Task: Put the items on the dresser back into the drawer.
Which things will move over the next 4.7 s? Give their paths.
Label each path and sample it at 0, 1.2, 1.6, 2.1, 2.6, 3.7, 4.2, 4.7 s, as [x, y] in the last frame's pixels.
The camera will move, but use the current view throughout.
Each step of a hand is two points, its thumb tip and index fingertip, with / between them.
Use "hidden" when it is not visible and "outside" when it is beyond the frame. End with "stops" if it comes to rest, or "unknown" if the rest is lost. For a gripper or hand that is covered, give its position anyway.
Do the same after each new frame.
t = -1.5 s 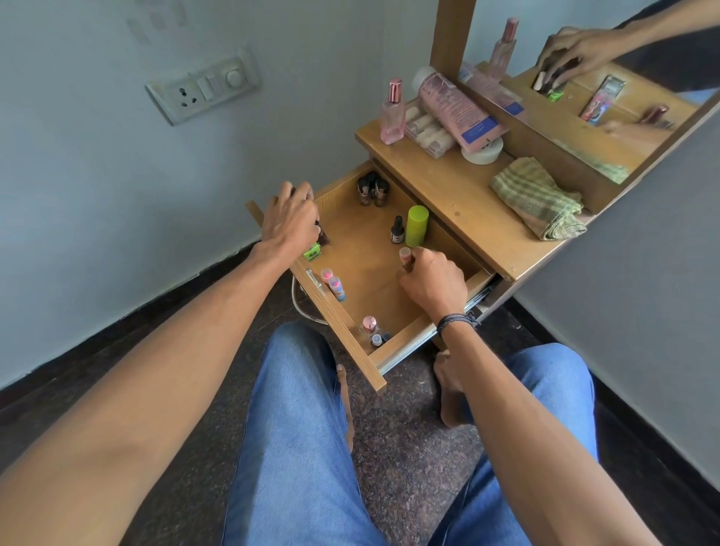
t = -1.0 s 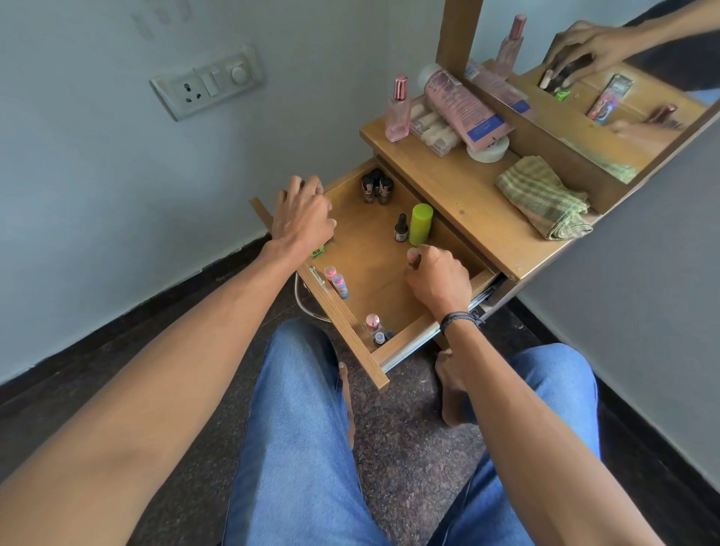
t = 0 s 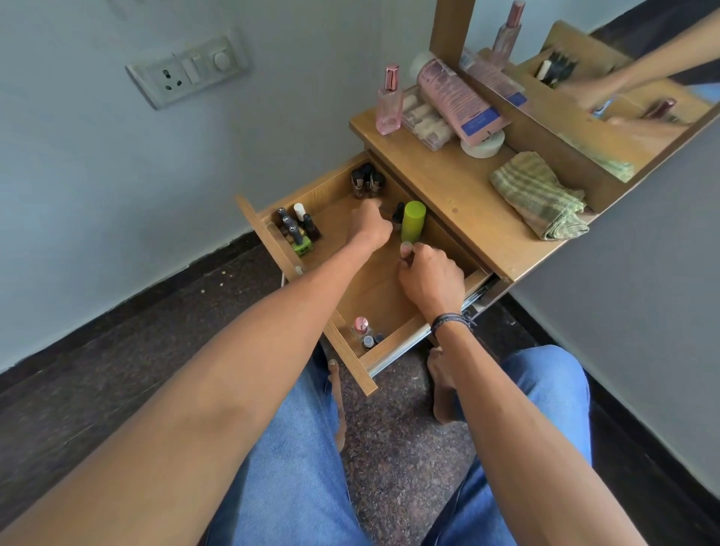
small peach-capped cosmetic tube: [406, 252] [403, 255] [380, 287] [338, 293] [332, 290] stops
pink perfume bottle: [389, 105] [389, 105] [389, 105] [389, 105] [389, 105] [388, 103] [389, 106] [366, 204]
left hand: [382, 228]/[383, 209] [339, 267]/[344, 250] [312, 260]/[329, 243] [293, 267]/[298, 243] [299, 268]/[307, 249] [396, 128]/[361, 94] [390, 112]/[384, 101] [365, 215]/[354, 209]
right hand: [410, 251]/[416, 259] [400, 266]/[415, 259] [381, 298]/[383, 297] [342, 302]/[345, 301] [347, 297]/[336, 297] [457, 140]/[484, 115] [456, 136]/[485, 117] [455, 139]/[480, 130]

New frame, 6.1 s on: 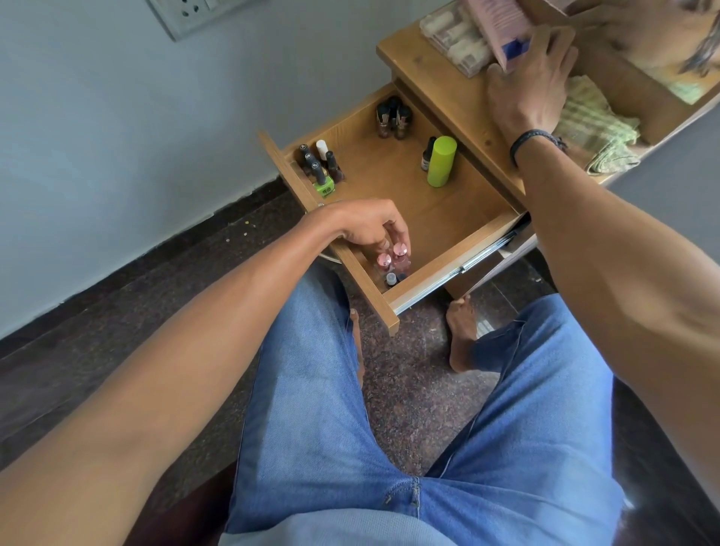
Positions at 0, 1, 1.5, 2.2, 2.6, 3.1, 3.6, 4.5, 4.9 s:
pink Vaseline lotion tube: [498, 22] [496, 10] outside [407, 132] [404, 187] [386, 178] [377, 160] [379, 198] [377, 209]
left hand: [381, 244]/[405, 251] [371, 181]/[389, 176] [375, 184]/[385, 177] [341, 172]/[331, 126] [357, 168]/[368, 150] [360, 152]/[359, 154] [346, 149]/[342, 156] [337, 172]/[334, 145] [314, 174]/[307, 136]
right hand: [504, 73]/[530, 51] [499, 66]/[523, 52] [549, 37]/[549, 19] [456, 150]/[447, 134] [414, 157]/[401, 147] [366, 137]/[356, 129] [387, 217]/[396, 177] [384, 238]/[400, 198] [376, 237]/[391, 200]

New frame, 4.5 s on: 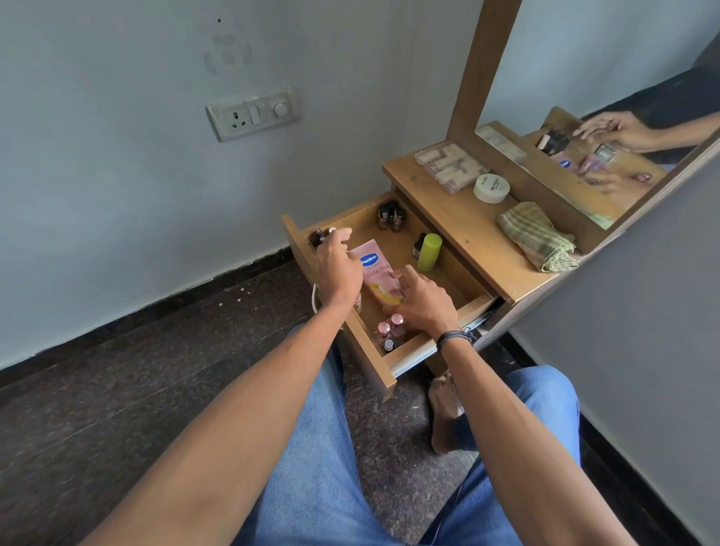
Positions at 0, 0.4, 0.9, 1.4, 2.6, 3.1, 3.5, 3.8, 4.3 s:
left hand: [347, 252]/[346, 232] [329, 252]/[327, 223] [340, 253]/[340, 225] [343, 253]/[343, 229] [406, 323]/[399, 312] [407, 324]/[397, 311] [415, 328]/[390, 317] [411, 334]/[389, 319] [392, 303]/[379, 309]
right hand: [381, 309]/[397, 277] [375, 307]/[388, 278] [375, 295]/[386, 283] [375, 295]/[388, 283] [380, 292]/[395, 287] [381, 290]/[395, 286] [380, 290]/[396, 286] [377, 296]/[389, 292] [379, 298]/[387, 290]

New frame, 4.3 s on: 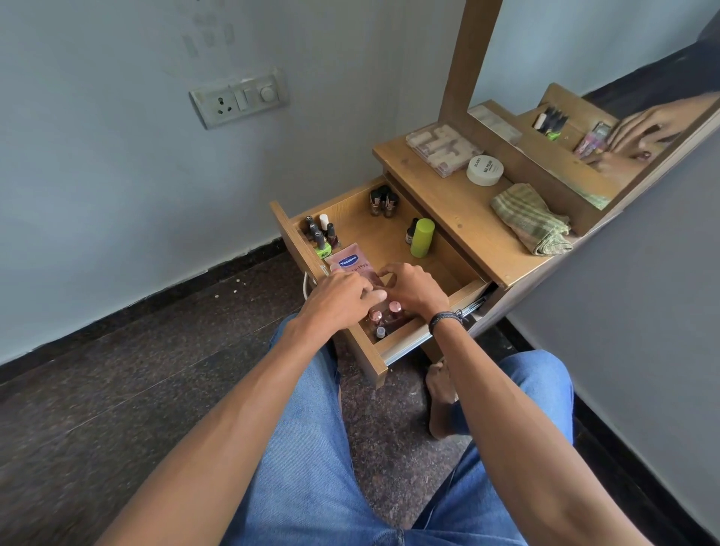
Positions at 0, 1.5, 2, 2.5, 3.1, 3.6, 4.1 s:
pink Vaseline lotion tube: [359, 271] [372, 280] stops
round white cream jar: [485, 170] [480, 169] [453, 168] [375, 229] [383, 233] stops
left hand: [383, 291]/[370, 297] [379, 271]/[371, 262] [376, 276]/[366, 265] [372, 280]/[365, 265] [369, 284]/[365, 269] stops
right hand: [371, 286]/[379, 278] [469, 184]/[481, 167] [443, 181]/[462, 168] [375, 229]/[377, 215] [387, 193]/[395, 207] [424, 159]/[454, 149] [431, 178]/[449, 155]

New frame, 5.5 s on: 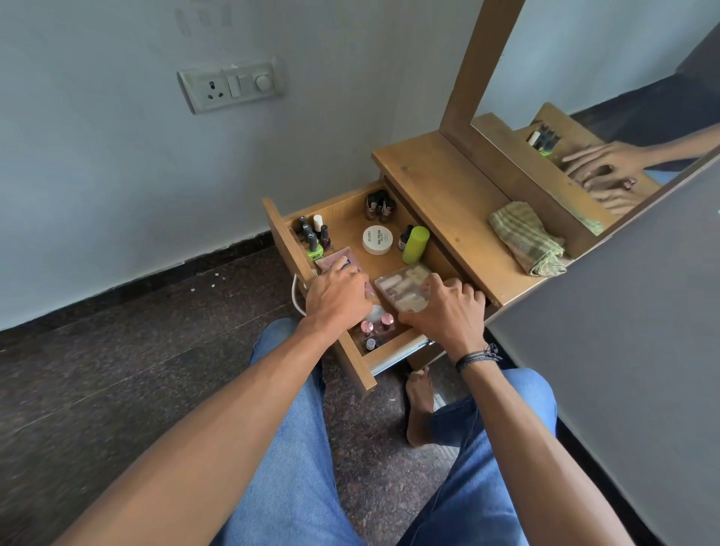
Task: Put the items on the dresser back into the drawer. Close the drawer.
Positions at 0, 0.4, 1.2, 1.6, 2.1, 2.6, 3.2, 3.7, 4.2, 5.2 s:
clear plastic cosmetics box: [409, 292] [408, 290] [413, 293] [428, 306] [428, 306] [428, 306] [428, 306] [428, 306] [428, 306] hidden
wooden drawer: [375, 276] [375, 276] [375, 276] [375, 276] [375, 276] [371, 279] [372, 278] [386, 273] [404, 266] [413, 261]
left hand: [365, 289]/[359, 284] [365, 288]/[359, 283] [364, 287]/[360, 280] [369, 287]/[369, 275] [347, 287]/[350, 277] [340, 292]/[343, 280] [343, 287]/[341, 275] [339, 279]/[343, 271] [362, 281]/[363, 263] [402, 271]/[401, 246]
right hand: [395, 315]/[432, 286] [402, 313]/[430, 283] [408, 312]/[423, 296] [406, 314]/[415, 310] [360, 348]/[376, 322] [351, 365]/[370, 328] [354, 370]/[366, 332] [376, 359]/[388, 327] [404, 340]/[413, 327] [444, 316]/[471, 290]

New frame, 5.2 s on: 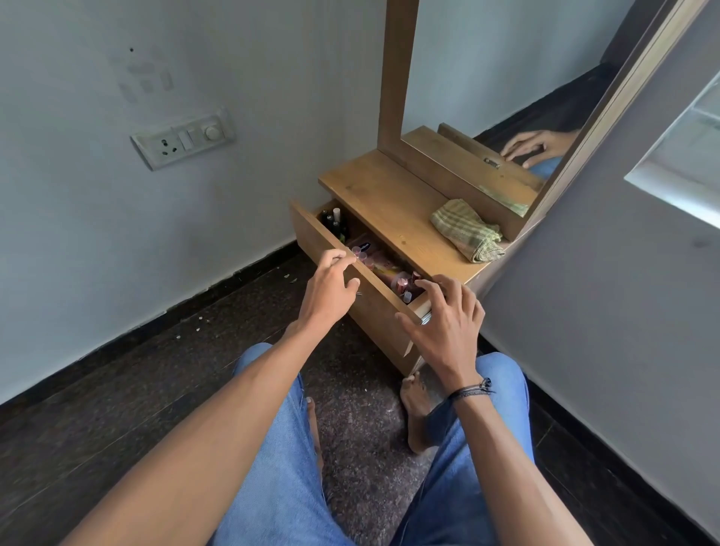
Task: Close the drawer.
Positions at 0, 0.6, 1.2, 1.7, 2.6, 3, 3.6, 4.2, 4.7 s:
wooden drawer: [368, 269] [367, 263] [371, 260] [376, 256] stops
left hand: [357, 279]/[353, 257] [363, 278]/[364, 249] [381, 274]/[372, 243] [390, 272]/[379, 242] [394, 273]/[380, 243] [396, 271]/[381, 242] [396, 270]/[382, 242] [395, 270]/[381, 242] [382, 259]/[375, 230]
right hand: [400, 313]/[421, 285] [411, 299]/[430, 271] [422, 292]/[436, 270] [433, 286]/[440, 271] [436, 286]/[439, 271] [436, 289]/[438, 271] [435, 288]/[437, 272] [434, 289]/[437, 272] [435, 295]/[438, 274]

